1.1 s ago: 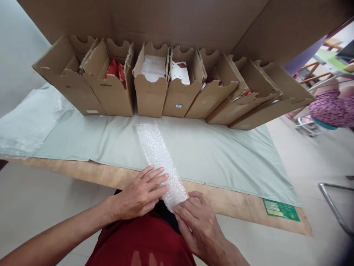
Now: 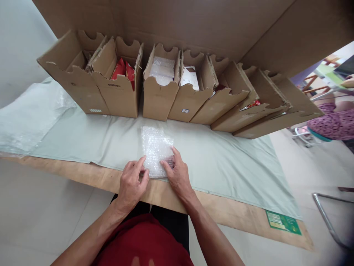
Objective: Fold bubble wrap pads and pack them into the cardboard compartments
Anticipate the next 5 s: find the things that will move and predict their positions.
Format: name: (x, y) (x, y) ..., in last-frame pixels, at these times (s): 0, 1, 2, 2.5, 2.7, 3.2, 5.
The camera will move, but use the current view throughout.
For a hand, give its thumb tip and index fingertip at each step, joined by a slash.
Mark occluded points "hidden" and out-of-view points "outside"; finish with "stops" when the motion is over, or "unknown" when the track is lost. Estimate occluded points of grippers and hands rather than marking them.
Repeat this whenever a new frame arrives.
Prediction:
bubble wrap sheet: (157, 152) (154, 157) (148, 158) (150, 160) (148, 162) (149, 170) (172, 162)
cardboard box with red packets: (119, 81) (119, 81) (119, 81) (119, 81) (119, 81) (119, 81) (153, 142)
left hand: (145, 168)/(148, 157) (153, 180)/(151, 174) (144, 169)/(143, 160) (140, 159)/(139, 157) (139, 159)/(138, 154) (145, 170)/(152, 161) (128, 195)/(137, 193)
right hand: (162, 161)/(167, 147) (166, 176)/(158, 175) (159, 171)/(153, 166) (151, 158)/(153, 147) (149, 159)/(151, 153) (152, 173)/(153, 159) (169, 136)/(184, 147)

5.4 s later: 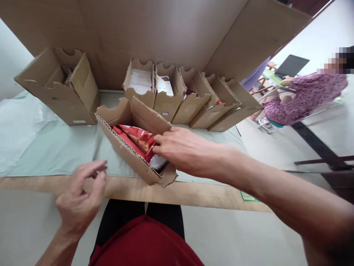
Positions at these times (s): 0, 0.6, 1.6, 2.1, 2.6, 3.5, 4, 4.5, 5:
bubble wrap sheet: (159, 162) (167, 156) (167, 156) (167, 156) (167, 156) hidden hidden hidden hidden
cardboard box with red packets: (137, 143) (143, 147) (163, 146) (129, 146) (120, 138) (110, 93) (107, 90) stops
cardboard box with red and white packets: (61, 89) (61, 89) (61, 89) (61, 89) (61, 89) (61, 89) (65, 85) (65, 121) (119, 147)
left hand: (104, 171)/(104, 160) (120, 143)/(121, 137) (133, 172)/(122, 146) (96, 149)/(96, 131) (121, 183)/(101, 158) (102, 116)/(102, 121) (55, 91)/(57, 88) (99, 141)/(104, 147) (37, 130)/(27, 108)
right hand: (163, 151)/(167, 157) (153, 187)/(174, 157) (186, 170)/(184, 164) (144, 190)/(157, 163) (145, 166)/(147, 152) (130, 153)/(124, 144) (129, 151)/(123, 148) (136, 149)/(132, 147) (148, 174)/(154, 148)

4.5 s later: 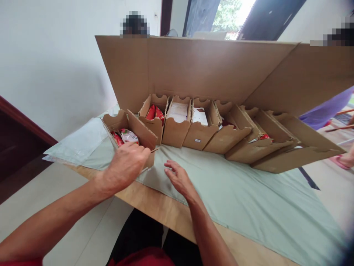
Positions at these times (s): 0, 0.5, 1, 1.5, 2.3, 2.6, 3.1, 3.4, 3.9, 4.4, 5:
cardboard box with red and white packets: (130, 138) (155, 164) (209, 152) (213, 156) stops
second bubble wrap sheet: hidden hidden hidden hidden (115, 155) (168, 186) (192, 209) (200, 200) (193, 209) (191, 219) (191, 224)
left hand: (143, 155)/(144, 161) (118, 141)/(115, 128) (166, 156)/(166, 144) (112, 151)/(111, 144) (118, 144)/(121, 145) (169, 166)/(172, 160) (192, 180)/(187, 176) (193, 171)/(185, 167) (174, 190)/(163, 162) (182, 238)/(172, 238) (186, 240)/(178, 253)
right hand: (165, 170)/(161, 166) (175, 197)/(184, 173) (211, 178)/(214, 172) (217, 191)/(226, 184) (221, 197)/(223, 190) (174, 237)/(198, 199) (232, 225)/(221, 208) (181, 241)/(205, 198) (224, 216)/(218, 212) (203, 188)/(199, 181) (198, 222)/(189, 219)

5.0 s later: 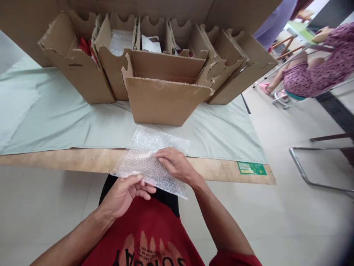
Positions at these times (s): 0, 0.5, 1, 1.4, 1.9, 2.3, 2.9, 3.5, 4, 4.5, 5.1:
second bubble wrap sheet: (153, 161) (164, 147) (167, 147) (164, 149) (150, 171) (153, 170) (143, 154) (152, 154) (149, 161) (145, 153) (144, 150)
left hand: (146, 174)/(143, 185) (155, 147)/(155, 143) (152, 154)/(156, 149) (147, 147)/(156, 132) (115, 148)/(124, 145) (115, 143)/(117, 148) (102, 145)/(105, 139) (135, 175)/(143, 163) (141, 178)/(147, 171) (133, 165)/(134, 163) (132, 160)/(129, 149)
right hand: (161, 158)/(154, 159) (182, 154)/(179, 149) (185, 151)/(192, 138) (181, 153)/(182, 150) (173, 174)/(174, 174) (175, 176)/(177, 175) (171, 156)/(175, 155) (173, 151)/(174, 145) (179, 184)/(186, 165) (155, 160)/(155, 152) (149, 165)/(143, 159)

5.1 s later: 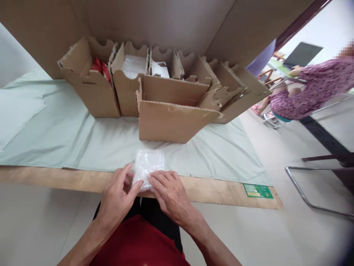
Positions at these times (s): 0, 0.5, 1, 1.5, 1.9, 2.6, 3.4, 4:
cardboard box with red and white packets: (174, 109) (174, 109) (174, 109) (178, 107) (176, 112) (175, 112) (173, 114) (144, 109)
second bubble wrap sheet: (148, 168) (142, 187) (177, 175) (282, 62) (204, 91) (186, 106) (189, 108) (189, 108)
left hand: (136, 179)/(132, 166) (139, 187)/(139, 174) (166, 176)/(178, 169) (175, 114)/(184, 104) (169, 126)/(179, 128) (168, 128)/(177, 129) (155, 120)/(144, 103) (110, 123)/(101, 107)
right hand: (154, 186)/(147, 179) (157, 193)/(154, 181) (186, 187)/(182, 168) (284, 79)/(297, 64) (216, 86)/(209, 88) (190, 104)/(190, 105) (203, 125)/(202, 113) (186, 127)/(184, 117)

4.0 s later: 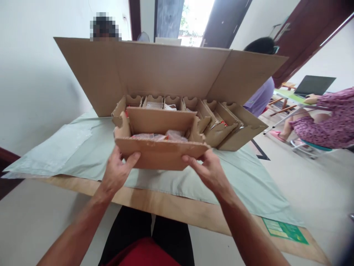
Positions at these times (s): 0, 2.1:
cardboard box with red and white packets: (159, 140) (102, 122)
left hand: (141, 150)/(134, 140) (89, 128)/(93, 123)
right hand: (186, 155)/(186, 148) (103, 150)/(111, 131)

